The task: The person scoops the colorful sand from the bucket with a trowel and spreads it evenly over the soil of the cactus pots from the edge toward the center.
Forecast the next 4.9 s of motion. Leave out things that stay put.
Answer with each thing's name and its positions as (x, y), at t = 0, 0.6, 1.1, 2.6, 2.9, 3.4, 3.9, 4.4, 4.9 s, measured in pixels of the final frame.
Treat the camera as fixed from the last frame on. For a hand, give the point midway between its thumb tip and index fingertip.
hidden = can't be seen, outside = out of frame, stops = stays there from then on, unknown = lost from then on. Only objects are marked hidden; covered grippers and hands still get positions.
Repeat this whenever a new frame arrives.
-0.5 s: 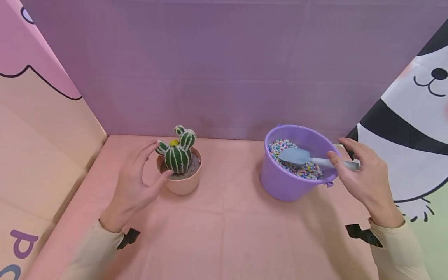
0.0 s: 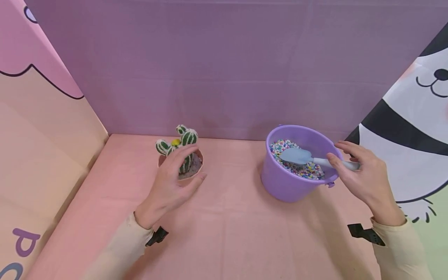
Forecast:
light blue trowel: (314, 160) (314, 160) (314, 160) (332, 164) (318, 161) (314, 160) (312, 161) (316, 158) (322, 155)
left hand: (212, 160) (246, 158) (263, 157) (286, 157) stops
right hand: (336, 151) (333, 154) (331, 157) (348, 161) (334, 160) (329, 160) (329, 161) (338, 160) (344, 158)

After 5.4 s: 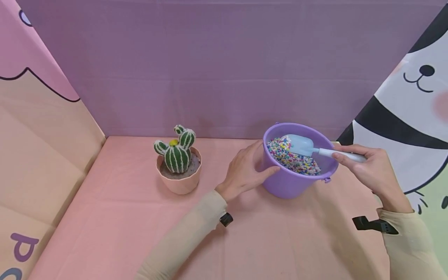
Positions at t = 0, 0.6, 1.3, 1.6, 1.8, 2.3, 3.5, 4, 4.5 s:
light blue trowel: (318, 151) (310, 150) (299, 148) (294, 149) (288, 149) (278, 149) (245, 150) (232, 154) (226, 156)
left hand: (281, 153) (271, 155) (254, 154) (245, 155) (238, 156) (214, 161) (172, 166) stops
right hand: (339, 152) (331, 150) (319, 149) (313, 150) (309, 150) (297, 149) (264, 150) (251, 153) (244, 155)

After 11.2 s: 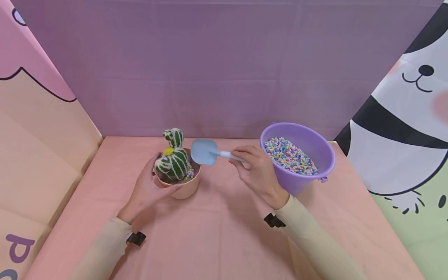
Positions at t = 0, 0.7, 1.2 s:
light blue trowel: (221, 153) (235, 146) (250, 140)
left hand: (181, 166) (164, 157) (174, 150)
right hand: (238, 157) (255, 149) (269, 145)

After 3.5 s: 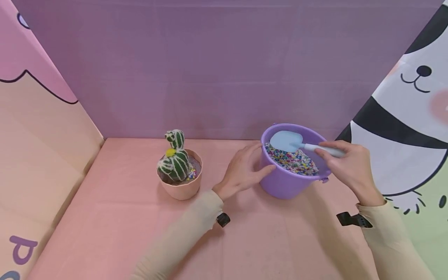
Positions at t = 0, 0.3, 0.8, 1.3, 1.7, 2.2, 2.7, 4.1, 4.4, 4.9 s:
light blue trowel: (305, 146) (307, 150) (316, 158) (299, 154) (305, 155) (310, 153) (309, 153) (304, 152) (300, 153) (295, 151)
left hand: (277, 154) (278, 153) (278, 153) (277, 153) (278, 153) (277, 153) (277, 153) (269, 154) (264, 154) (256, 155)
right hand: (322, 148) (325, 151) (330, 156) (313, 154) (321, 154) (328, 155) (328, 154) (324, 153) (319, 154) (315, 153)

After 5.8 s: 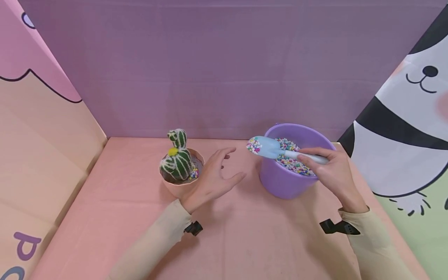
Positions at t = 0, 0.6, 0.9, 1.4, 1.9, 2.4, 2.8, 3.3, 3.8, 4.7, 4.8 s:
light blue trowel: (286, 153) (277, 151) (273, 152) (267, 152) (260, 153) (253, 153) (244, 153) (234, 156) (225, 158) stops
left hand: (248, 159) (241, 165) (237, 173) (226, 185) (205, 190) (179, 194) (170, 177) (176, 172) (180, 168) (185, 169) (185, 170)
right hand: (304, 154) (296, 152) (292, 152) (285, 153) (280, 153) (272, 153) (264, 153) (254, 155) (243, 157) (239, 159) (239, 159)

